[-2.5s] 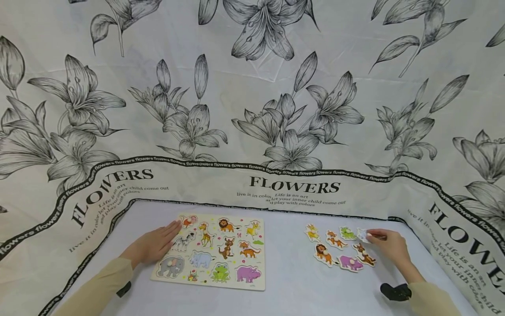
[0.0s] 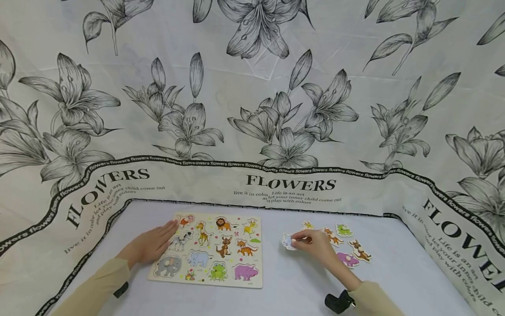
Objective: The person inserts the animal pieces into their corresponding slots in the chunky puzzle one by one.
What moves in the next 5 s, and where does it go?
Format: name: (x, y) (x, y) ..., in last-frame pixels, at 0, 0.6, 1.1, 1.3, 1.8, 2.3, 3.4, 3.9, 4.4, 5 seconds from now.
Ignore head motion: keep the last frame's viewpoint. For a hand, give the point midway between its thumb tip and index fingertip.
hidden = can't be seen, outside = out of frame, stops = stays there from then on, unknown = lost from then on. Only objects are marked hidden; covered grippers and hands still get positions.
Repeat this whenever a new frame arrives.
light blue rhino puzzle piece: (289, 242) (269, 245) (253, 247) (246, 249) (234, 252) (223, 254) (197, 258) stops
right hand: (299, 239) (279, 243) (263, 244) (257, 245) (243, 249) (232, 251) (210, 254) (207, 256) stops

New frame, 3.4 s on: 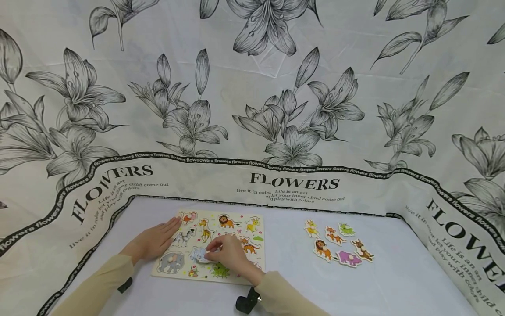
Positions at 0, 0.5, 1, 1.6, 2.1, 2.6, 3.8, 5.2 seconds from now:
right hand: (214, 252) (210, 254) (207, 252) (207, 253) (213, 253) (231, 244) (272, 240) (325, 245)

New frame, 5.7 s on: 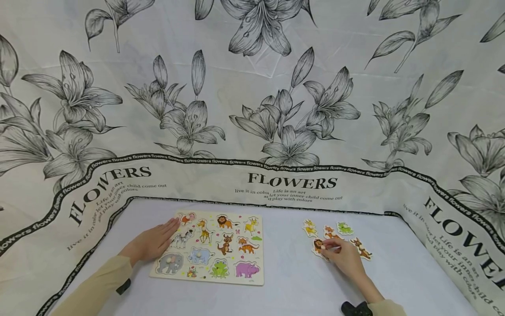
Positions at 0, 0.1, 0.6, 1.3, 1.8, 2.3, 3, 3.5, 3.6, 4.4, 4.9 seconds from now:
lion puzzle piece: (320, 248) (320, 248) (319, 248) (308, 245) (295, 242) (279, 238) (259, 233) (245, 226) (242, 226) (228, 223) (225, 222)
right hand: (330, 246) (330, 246) (328, 247) (318, 243) (303, 240) (287, 236) (267, 231) (254, 225) (252, 224) (239, 221) (233, 221)

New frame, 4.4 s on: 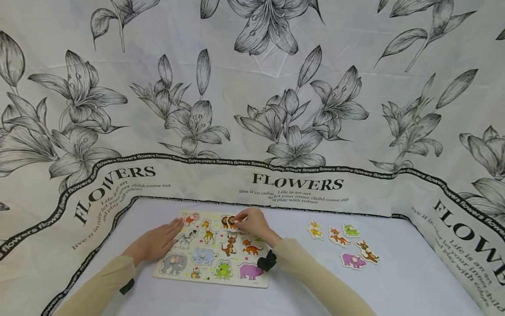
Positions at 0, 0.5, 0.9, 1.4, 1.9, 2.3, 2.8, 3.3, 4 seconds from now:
right hand: (243, 222) (237, 222) (236, 220) (236, 220) (237, 221) (239, 224) (248, 226) (263, 223) (293, 222)

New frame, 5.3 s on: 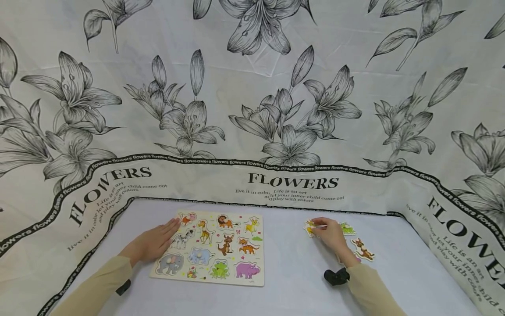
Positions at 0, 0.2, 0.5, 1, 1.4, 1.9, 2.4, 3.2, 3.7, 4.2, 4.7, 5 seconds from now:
yellow animal puzzle piece: (310, 228) (310, 228) (310, 228) (310, 229) (309, 229) (297, 230) (285, 230) (272, 228) (259, 226) (252, 227) stops
right hand: (319, 225) (319, 226) (319, 227) (319, 227) (318, 226) (306, 227) (293, 227) (279, 224) (267, 224) (260, 224) stops

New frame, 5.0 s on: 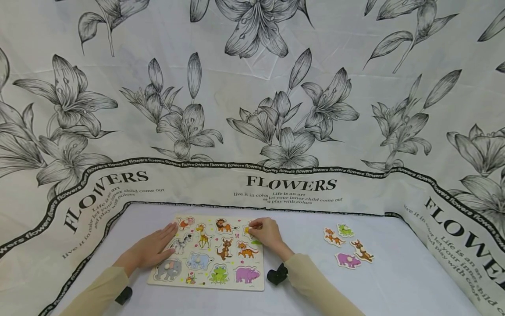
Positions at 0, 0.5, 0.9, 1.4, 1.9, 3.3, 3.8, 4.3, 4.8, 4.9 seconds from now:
right hand: (257, 228) (256, 228) (257, 228) (258, 228) (260, 230) (304, 236) (334, 236) (362, 241) (369, 244) (369, 245)

